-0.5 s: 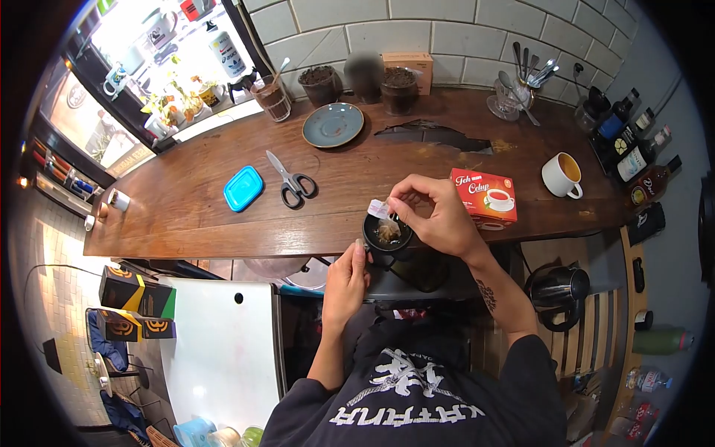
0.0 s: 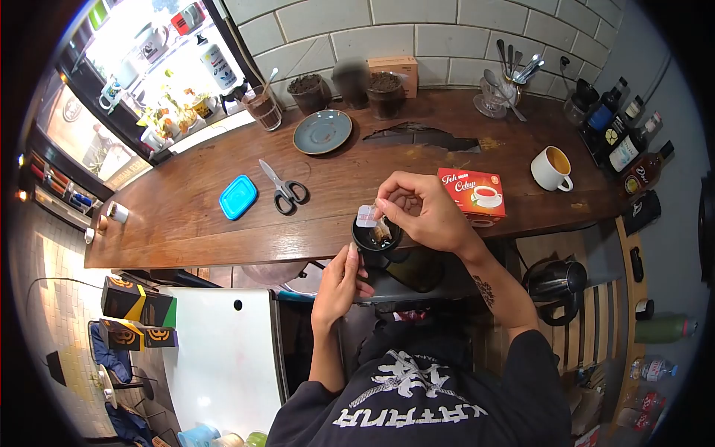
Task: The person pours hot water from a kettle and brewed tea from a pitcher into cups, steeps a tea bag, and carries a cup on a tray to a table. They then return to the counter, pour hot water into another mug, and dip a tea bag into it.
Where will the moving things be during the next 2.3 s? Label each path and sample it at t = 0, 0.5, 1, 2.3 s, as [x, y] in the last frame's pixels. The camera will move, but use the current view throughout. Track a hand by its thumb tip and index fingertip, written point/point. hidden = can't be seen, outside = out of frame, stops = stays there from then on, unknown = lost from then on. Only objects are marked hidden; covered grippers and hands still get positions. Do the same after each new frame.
black cup: [377, 232] [376, 236] [391, 252] [470, 265]
tea bag with paper tag: [381, 231] [377, 236] [393, 257] [495, 257]
left hand: [352, 247]/[363, 264] [351, 245]/[365, 260] [362, 261]/[372, 280] [438, 266]/[441, 290]
right hand: [378, 206]/[379, 206] [370, 210]/[372, 210] [390, 217]/[392, 218] [511, 228]/[511, 226]

